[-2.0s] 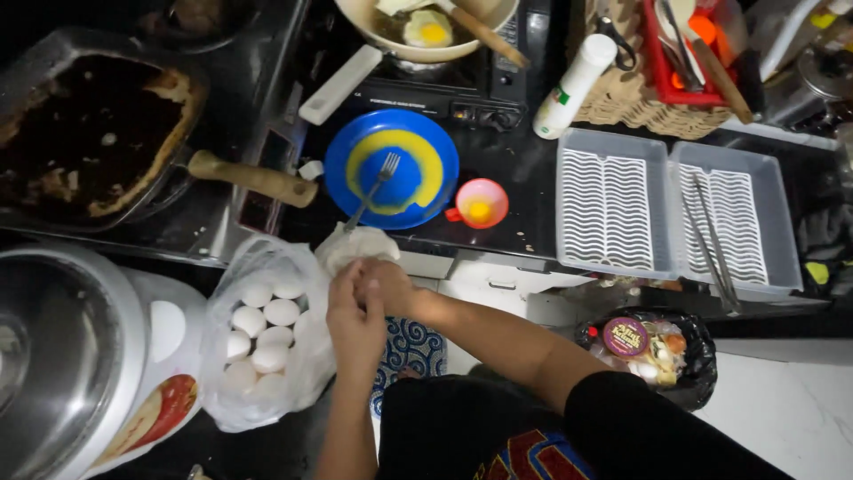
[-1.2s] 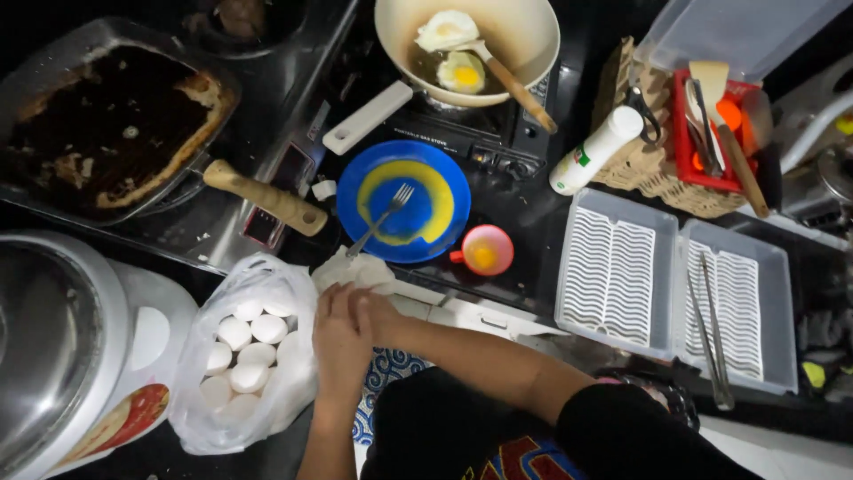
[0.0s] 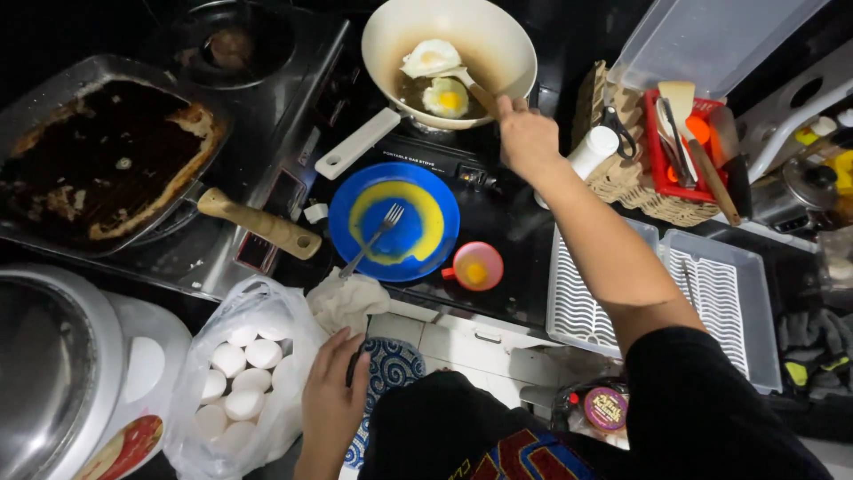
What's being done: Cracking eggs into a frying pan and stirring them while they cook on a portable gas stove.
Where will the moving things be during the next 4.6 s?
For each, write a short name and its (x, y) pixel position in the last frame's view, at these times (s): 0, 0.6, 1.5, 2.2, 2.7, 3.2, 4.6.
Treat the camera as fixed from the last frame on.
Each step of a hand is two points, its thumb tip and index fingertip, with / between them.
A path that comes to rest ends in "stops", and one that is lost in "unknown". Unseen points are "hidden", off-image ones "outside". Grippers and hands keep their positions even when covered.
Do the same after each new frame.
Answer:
white spatula with wooden handle: (480, 93) (484, 105) (484, 105) (487, 106) (481, 97) (508, 82) (482, 75)
left hand: (366, 359)/(362, 338) (384, 363)/(383, 343) (385, 374)/(381, 350) (375, 368)/(370, 345) (376, 371)/(371, 349) (377, 374)/(373, 352) (374, 380)/(369, 356)
right hand: (514, 142)/(505, 105) (500, 190)/(493, 200) (491, 191)/(495, 189) (514, 155)/(528, 125) (527, 143)/(517, 111) (547, 130)/(547, 100) (521, 92)/(519, 87)

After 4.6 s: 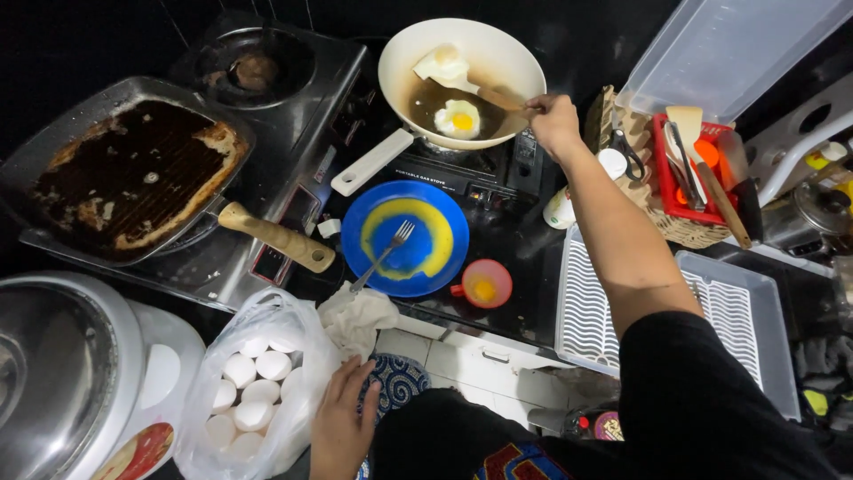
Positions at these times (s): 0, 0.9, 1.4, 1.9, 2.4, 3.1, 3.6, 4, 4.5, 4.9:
white spatula with wooden handle: (488, 95) (514, 107) (517, 116) (514, 118) (518, 118) (506, 126) (495, 134) stops
fried egg with pale yolk: (443, 64) (467, 59) (470, 63) (468, 62) (472, 61) (465, 64) (462, 71) (465, 74) (465, 78) (459, 82)
left hand: (376, 387)/(372, 363) (408, 359)/(406, 334) (439, 346)/(434, 317) (421, 345)/(407, 317) (423, 350)/(410, 320) (425, 287)/(413, 257) (394, 210)/(376, 181) (391, 205)/(370, 177) (396, 209)/(375, 180) (391, 214)/(374, 183)
right hand: (525, 110)/(523, 106) (557, 134)/(553, 132) (555, 147)/(550, 144) (550, 151)/(547, 144) (551, 151)/(549, 143) (534, 160)/(532, 151) (525, 172)/(524, 163) stops

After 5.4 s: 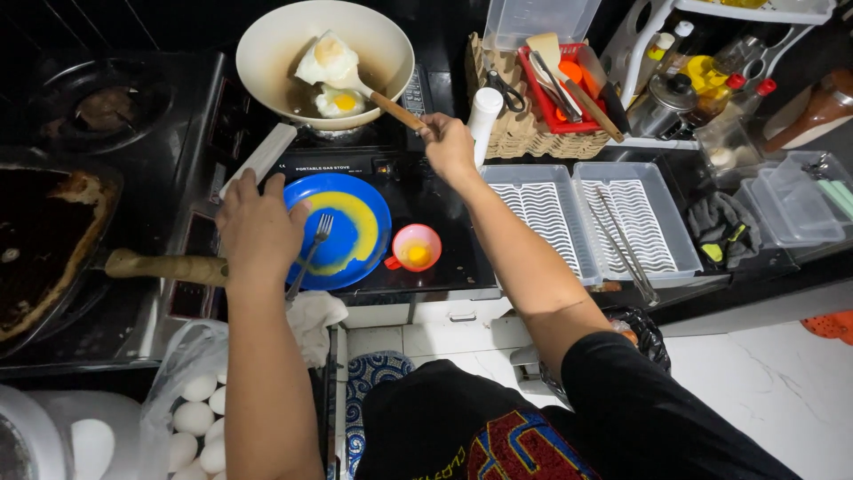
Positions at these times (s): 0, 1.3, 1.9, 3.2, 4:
white spatula with wooden handle: (382, 103) (523, 96) (589, 233) (474, 37) (388, 63)
fried egg with pale yolk: (327, 59) (446, 34) (532, 183) (528, 195) (528, 195)
left hand: (302, 204)/(277, 177) (310, 204)/(286, 171) (362, 195)/(347, 156) (302, 216)/(280, 185) (310, 205)/(290, 181)
right hand: (423, 128)/(419, 121) (580, 139)/(569, 126) (638, 262)/(629, 257) (544, 34)/(530, 22) (422, 11)/(407, 37)

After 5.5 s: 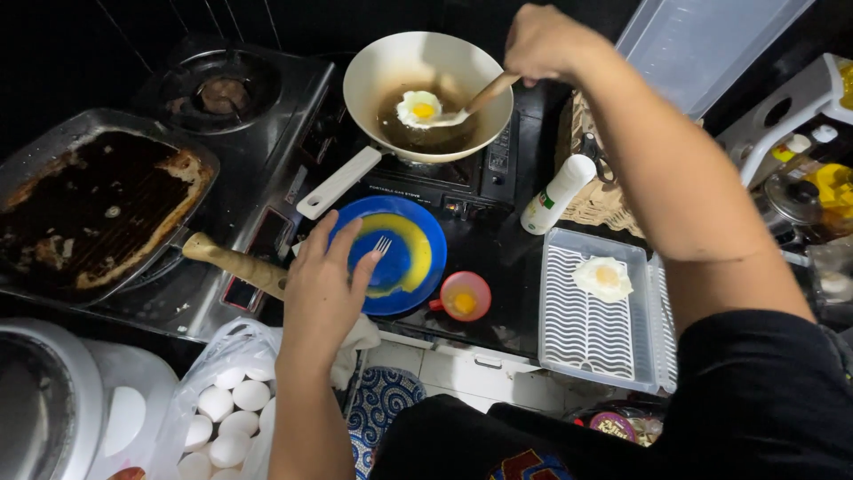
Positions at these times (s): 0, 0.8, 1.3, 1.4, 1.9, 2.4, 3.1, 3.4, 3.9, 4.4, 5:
white spatula with wooden handle: (482, 99) (451, 87) (467, 73) (473, 74) (482, 129) (502, 125) (491, 112) (481, 116) (492, 116) (458, 140) (468, 118)
left hand: (375, 252)/(359, 219) (376, 258)/(360, 226) (372, 261)/(355, 228) (369, 263)/(352, 230) (396, 259)/(377, 229) (390, 262)/(371, 231) (409, 285)/(395, 255) (437, 305)/(423, 280) (440, 306)/(436, 297) (447, 306)/(442, 309) (445, 303)/(440, 309)
right hand: (530, 63)/(515, 82) (474, 102)/(476, 94) (505, 89)/(498, 75) (519, 94)/(506, 78) (515, 151)/(514, 153) (542, 143)/(539, 139) (540, 145)/(533, 128) (530, 147)/(516, 129) (537, 156)/(528, 132) (498, 181)/(492, 169) (509, 161)/(507, 148)

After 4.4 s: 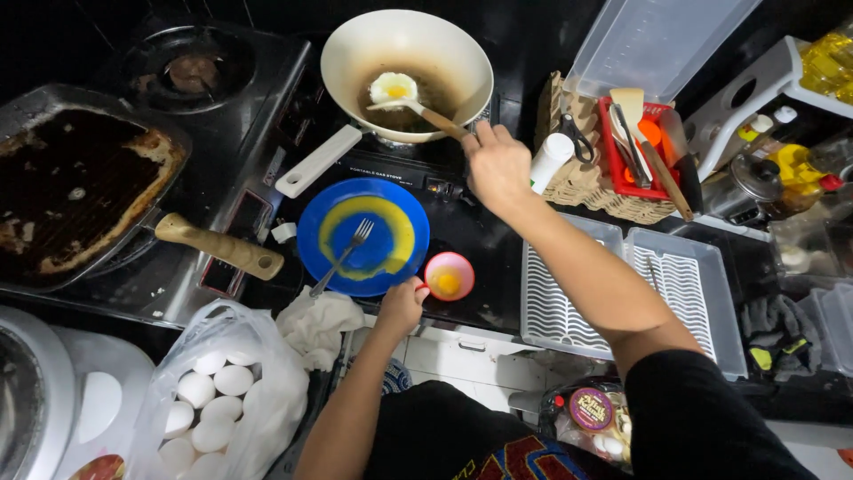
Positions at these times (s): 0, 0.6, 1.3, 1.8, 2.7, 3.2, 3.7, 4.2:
white spatula with wooden handle: (437, 120) (447, 96) (434, 115) (440, 120) stops
fried egg with bright yellow yolk: (393, 89) (396, 87) (399, 76) (409, 76) stops
small red plastic cup: (448, 276) (445, 268) (398, 168) (382, 85) (376, 57) (394, 22) (401, 13) (407, 14)
left hand: (430, 288)/(424, 291) (428, 284)/(423, 290) (374, 197)/(375, 204) (355, 80)/(347, 88) (383, 83)/(376, 85) (381, 67)/(378, 61) (381, 57)/(381, 58) (381, 64)/(384, 55)
right hand: (478, 159)/(472, 147) (489, 139)/(486, 125) (454, 149)/(454, 148) (491, 186)/(504, 151) (597, 282)/(603, 258) (583, 285)/(590, 261) (569, 293)/(573, 271) (569, 301)/(574, 279)

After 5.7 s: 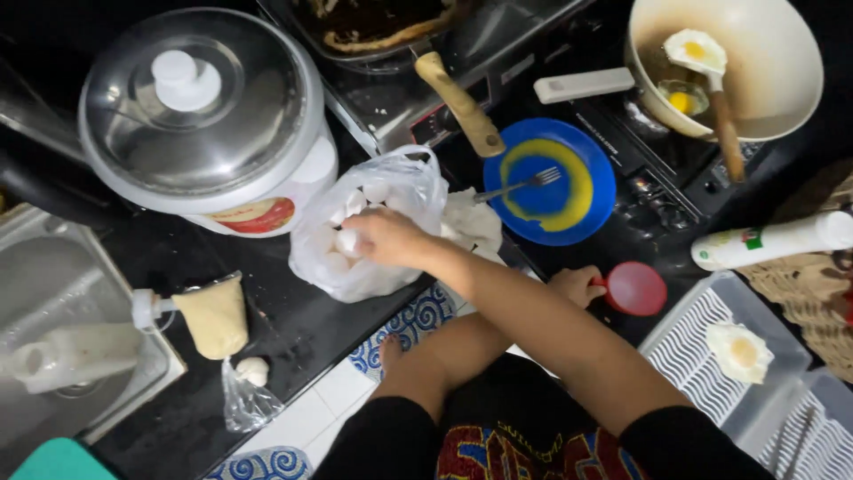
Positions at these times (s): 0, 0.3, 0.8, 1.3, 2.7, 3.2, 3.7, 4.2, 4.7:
small red plastic cup: (634, 288) (633, 285) (627, 258) (640, 274) stops
white egg in shell: (350, 241) (343, 238) (576, 238) (644, 278) (671, 262) (643, 257) stops
left hand: (608, 287)/(600, 284) (601, 281)/(598, 276) (579, 268)/(568, 265) (572, 262)/(563, 261) (619, 249)/(624, 236) (628, 266)/(653, 243) (625, 264)/(649, 244) (623, 259)/(648, 240) (628, 257)/(649, 238)
right hand: (358, 243)/(342, 228) (345, 255)/(328, 233) (569, 255)/(593, 229) (630, 283)/(656, 273) (665, 261)/(682, 253) (647, 264)/(656, 245) (630, 265)/(650, 243) stops

